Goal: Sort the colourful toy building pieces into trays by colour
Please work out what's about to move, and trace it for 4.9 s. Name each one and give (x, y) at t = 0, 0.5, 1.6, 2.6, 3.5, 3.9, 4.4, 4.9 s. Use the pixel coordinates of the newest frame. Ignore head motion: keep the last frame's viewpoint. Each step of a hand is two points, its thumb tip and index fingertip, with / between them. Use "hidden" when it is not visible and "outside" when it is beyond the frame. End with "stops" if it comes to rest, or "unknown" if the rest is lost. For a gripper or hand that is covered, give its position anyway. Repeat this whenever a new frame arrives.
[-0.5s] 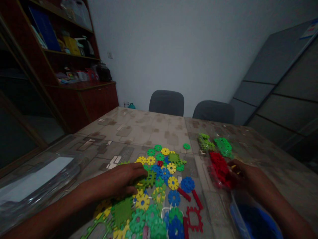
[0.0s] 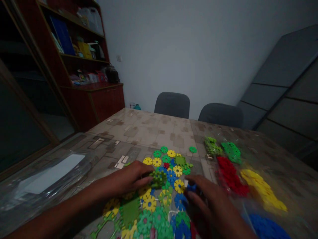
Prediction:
olive green lattice piece: (159, 178) (159, 189) (157, 188) hidden hidden hidden hidden hidden
olive green square plate: (129, 210) (129, 210) (141, 195) (159, 191) (159, 185) (216, 143) (214, 143) (212, 143)
left hand: (154, 179)/(145, 185) (148, 185)/(146, 183) (136, 190)/(139, 190) (157, 208)/(160, 186) (148, 178)/(153, 171) (147, 176)/(152, 170) (145, 174)/(151, 168) (144, 174)/(150, 168)
right hand: (192, 193)/(182, 180) (172, 206)/(163, 182) (163, 198)/(158, 180) (166, 205)/(159, 173) (163, 202)/(158, 174) (216, 149)/(214, 138) (217, 145)/(215, 140) (213, 143)/(211, 140)

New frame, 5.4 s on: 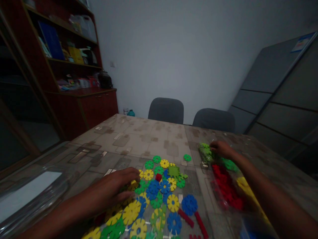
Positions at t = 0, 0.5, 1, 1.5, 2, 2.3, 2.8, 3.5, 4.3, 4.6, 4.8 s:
stack of yellow gear discs: hidden hidden hidden hidden (134, 203) (135, 206) (135, 209) (133, 210) (165, 194) (166, 193) (163, 195)
yellow gear disc: hidden hidden hidden hidden hidden hidden hidden hidden (129, 204) (136, 195) (135, 193)
right hand: (207, 151)/(207, 148) (208, 151)/(202, 151) (184, 211)/(181, 200) (154, 211)/(148, 204) (143, 217)/(142, 207) (144, 218)/(143, 209) (158, 202)/(158, 205) (138, 218)/(136, 209) (172, 190)/(170, 195) (171, 190)/(171, 196) (168, 193)/(168, 199)

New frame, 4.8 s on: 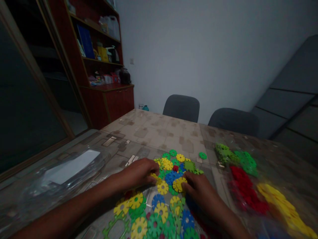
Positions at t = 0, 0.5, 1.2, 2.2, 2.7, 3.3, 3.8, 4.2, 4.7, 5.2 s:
stack of yellow gear discs: (180, 185) (186, 180) (185, 177) (173, 182) (172, 181) (224, 165) hidden hidden hidden hidden
yellow gear disc: (155, 179) (156, 190) (159, 188) (167, 185) hidden hidden hidden hidden hidden hidden
left hand: (154, 182)/(154, 181) (149, 198)/(150, 190) (156, 199)/(164, 185) (169, 192)/(163, 184) (169, 187)/(166, 177) (162, 177)/(157, 179) (158, 174)/(153, 176) (144, 184)/(148, 180) (142, 195)/(150, 190) (137, 201)/(152, 188)
right hand: (184, 184)/(184, 189) (191, 182)/(190, 182) (186, 185)/(184, 173) unknown

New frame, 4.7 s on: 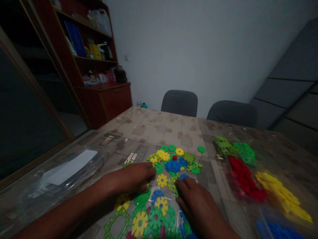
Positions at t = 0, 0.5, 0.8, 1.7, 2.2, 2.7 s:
small olive green pieces: (173, 179) (173, 177) (177, 179) (192, 166) stops
left hand: (142, 190)/(150, 185) (138, 196)/(152, 183) (144, 187)/(153, 184) (143, 191)/(151, 185) (143, 189)/(149, 185) (145, 189)/(150, 185)
right hand: (183, 199)/(175, 189) (179, 198)/(170, 186) (185, 193)/(172, 175) (197, 168)/(195, 159) (190, 171)/(195, 162) (195, 173)/(196, 169)

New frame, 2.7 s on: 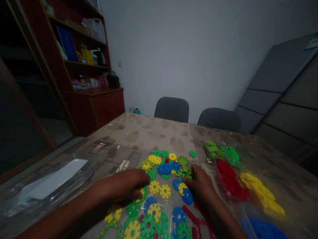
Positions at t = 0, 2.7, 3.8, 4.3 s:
small olive green pieces: (185, 173) (216, 148) hidden hidden
left hand: (137, 197)/(143, 192) (139, 193)/(145, 188) (124, 199)/(130, 188) (117, 188)/(126, 178)
right hand: (187, 178)/(188, 174) (219, 146)/(221, 143) (178, 208)/(174, 206) (159, 220)/(153, 222)

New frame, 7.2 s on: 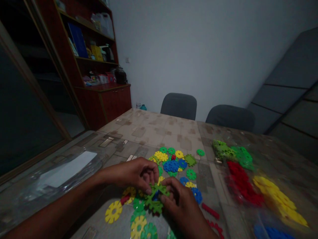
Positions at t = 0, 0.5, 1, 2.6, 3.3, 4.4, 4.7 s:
olive green square frame: (157, 198) (228, 143) (222, 146) hidden hidden hidden hidden
green gear disc: hidden (191, 230) (191, 230) (191, 230) hidden (188, 209) (183, 203)
green gear disc: hidden hidden hidden (149, 236) (149, 236) (158, 235) (161, 235)
left hand: (152, 200)/(155, 185) (143, 183)/(148, 177) (143, 182)/(150, 174) (144, 197)/(154, 189) outside/(160, 222) outside (152, 234)/(153, 231)
right hand: (164, 200)/(159, 190) (229, 136)/(231, 138) (226, 142)/(227, 140) outside/(189, 214) outside/(176, 222) (191, 220)/(185, 215) (184, 208)/(178, 206)

